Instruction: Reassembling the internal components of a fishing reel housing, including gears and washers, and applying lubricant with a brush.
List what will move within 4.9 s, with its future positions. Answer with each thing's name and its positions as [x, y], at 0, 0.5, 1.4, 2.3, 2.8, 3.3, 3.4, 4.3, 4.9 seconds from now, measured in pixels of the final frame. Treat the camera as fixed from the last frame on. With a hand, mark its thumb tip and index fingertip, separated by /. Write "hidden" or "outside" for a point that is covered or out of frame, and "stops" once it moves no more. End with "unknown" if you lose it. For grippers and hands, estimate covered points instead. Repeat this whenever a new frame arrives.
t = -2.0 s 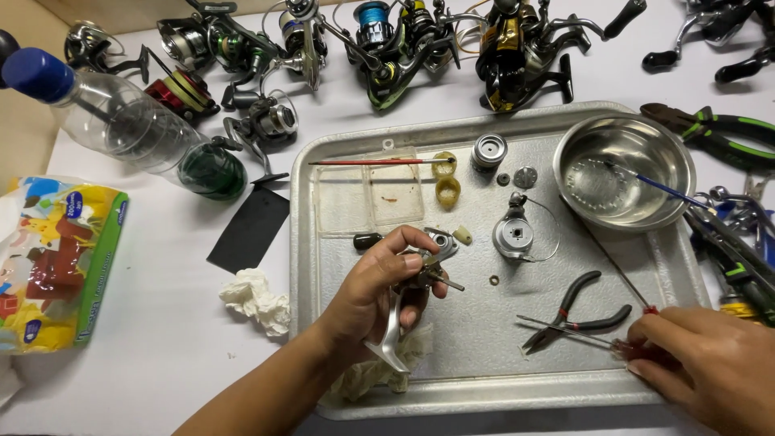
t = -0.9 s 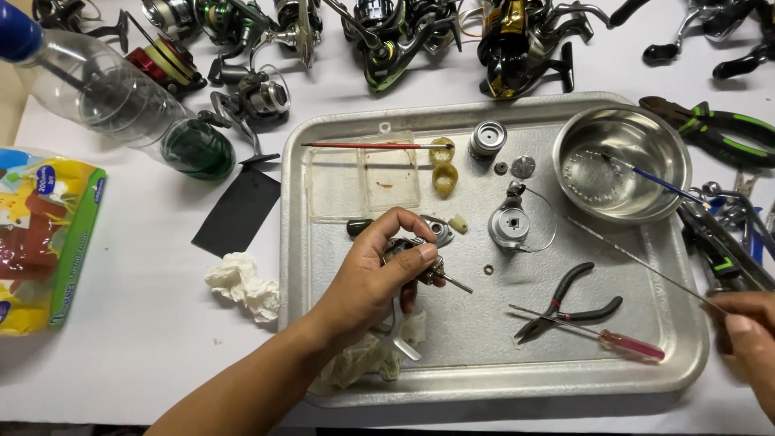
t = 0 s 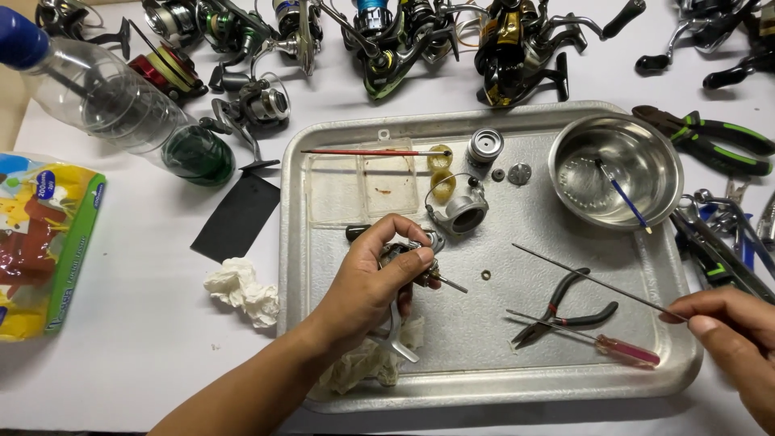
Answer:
long red-handled screwdriver: [651, 305] [681, 286] [444, 165] [488, 202] [476, 193] [544, 218] [548, 241] [560, 316] [560, 317]
silver reel rotor with bail wire: [463, 212] [463, 212] [457, 214] [500, 208] [493, 202] stops
right hand: [700, 320]/[669, 311] [723, 307]/[690, 304] [472, 234]/[462, 184] [498, 228]/[525, 217] [488, 227]/[508, 195] [572, 259]/[543, 220] [598, 293]/[568, 249] [620, 327]/[586, 319] [612, 327]/[582, 328]

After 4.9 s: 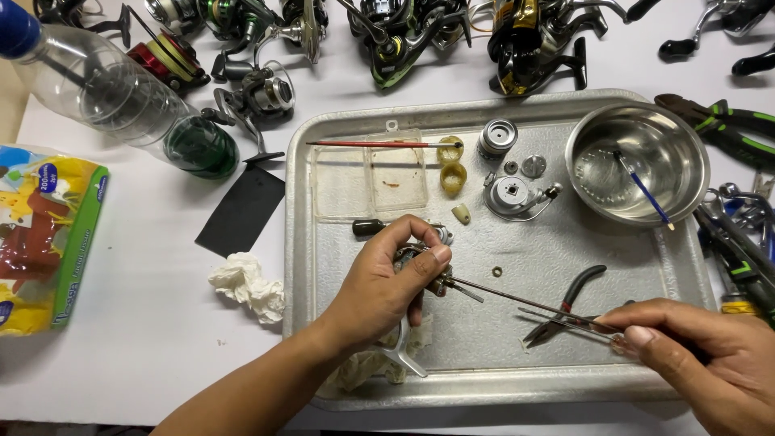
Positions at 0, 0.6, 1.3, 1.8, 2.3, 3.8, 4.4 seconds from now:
silver fishing reel body: [419, 271] [416, 268] [414, 265] [413, 261] [415, 263] [438, 278] [435, 277]
long red-handled screwdriver: [575, 316] [569, 312] [587, 298] [592, 292] [579, 280] [580, 268] [504, 247]
left hand: [448, 254]/[437, 257] [438, 243]/[430, 254] [436, 243]/[427, 253] [433, 237]/[427, 247] [445, 256]/[433, 246] [465, 277]/[455, 263] [466, 281]/[450, 265]
right hand: [632, 328]/[599, 328] [622, 341]/[596, 305] [629, 310]/[621, 299] [610, 307]/[637, 301] [591, 287]/[599, 285] [556, 295]/[554, 294] [476, 286]/[480, 284]

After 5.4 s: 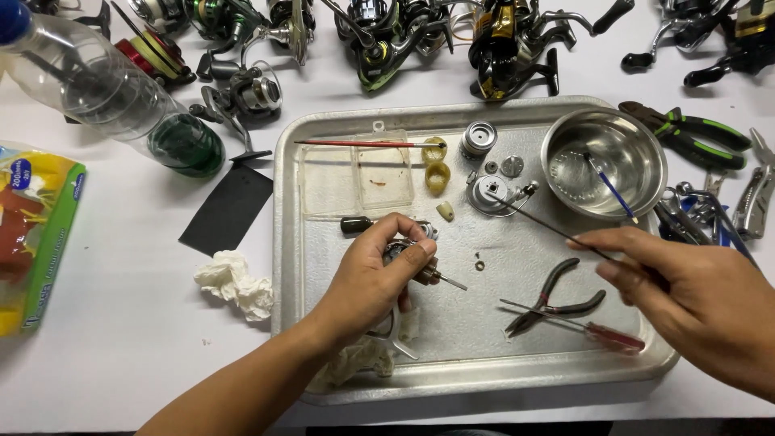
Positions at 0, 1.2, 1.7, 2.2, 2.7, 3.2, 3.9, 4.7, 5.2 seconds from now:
silver fishing reel body: [407, 264] [406, 271] [408, 272] [406, 267] [412, 267] [418, 267] [419, 269] [426, 272] [428, 273]
long red-handled screwdriver: [579, 243] [557, 318] [553, 319] [548, 311] [569, 299] [576, 298] [575, 296] [571, 296] [558, 295]
left hand: [432, 245]/[422, 251] [435, 251]/[424, 258] [439, 258]/[429, 266] [426, 244]/[416, 254] [437, 259]/[431, 254] [443, 265]/[439, 256] [443, 263]/[439, 257] [453, 271]/[447, 263] [456, 272]/[450, 264]
right hand: [606, 269]/[578, 241] [597, 333]/[575, 315] [596, 336]/[561, 337] [617, 339]/[574, 299] [589, 316]/[596, 308] [604, 310]/[609, 309] [606, 308]/[602, 298] [588, 306]/[583, 302] [566, 307]/[561, 301]

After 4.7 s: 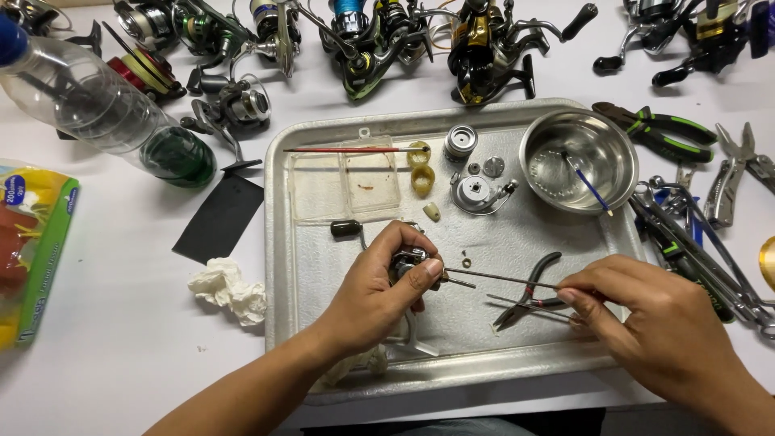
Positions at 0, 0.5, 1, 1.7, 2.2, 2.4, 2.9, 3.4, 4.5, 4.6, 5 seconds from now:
silver fishing reel body: [413, 269] [415, 270] [413, 269] [411, 272] [418, 280] [422, 283] [398, 262] [397, 261] [395, 269] stops
long red-handled screwdriver: [552, 287] [540, 287] [545, 266] [493, 246] [485, 241] [481, 244] [497, 228] [537, 242] [545, 311] stops
left hand: [437, 267]/[432, 260] [441, 267]/[435, 261] [440, 264]/[437, 259] [441, 267]/[433, 260] [453, 283]/[444, 272] [455, 286]/[447, 274] [422, 250]/[418, 249] [416, 248]/[415, 250] [413, 242]/[408, 253] stops
right hand: [569, 296]/[564, 293] [548, 297]/[543, 292] [563, 280]/[556, 275] [455, 273]/[462, 289] [462, 256]/[448, 272] [458, 261]/[454, 278] [480, 240]/[459, 255] [532, 276]/[537, 279] [585, 324]/[564, 308] [585, 324]/[564, 308] [578, 330]/[560, 306]

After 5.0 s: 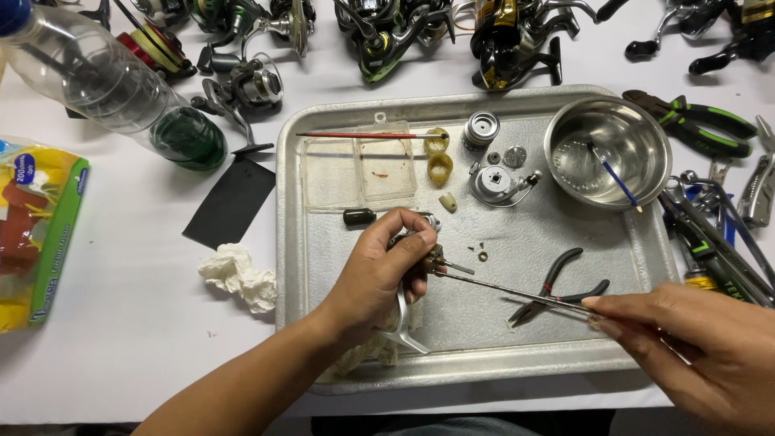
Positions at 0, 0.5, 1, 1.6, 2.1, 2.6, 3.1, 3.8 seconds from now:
long red-handled screwdriver: [569, 306] [568, 301] [582, 292] [571, 292] [567, 289] [559, 287] [566, 286] [555, 314]
left hand: [433, 233]/[426, 243] [428, 231]/[423, 239] [435, 242]/[430, 236] [444, 249]/[437, 241] [448, 253]/[439, 242] [451, 253]/[442, 242] [445, 246]/[433, 240] [440, 249]/[430, 234]
right hand: [606, 329]/[587, 303] [588, 322]/[592, 304] [593, 309]/[615, 299] [597, 300]/[582, 295] [577, 308]/[584, 289] [567, 298]/[564, 289] [569, 291]/[577, 289] [558, 325]/[560, 312]

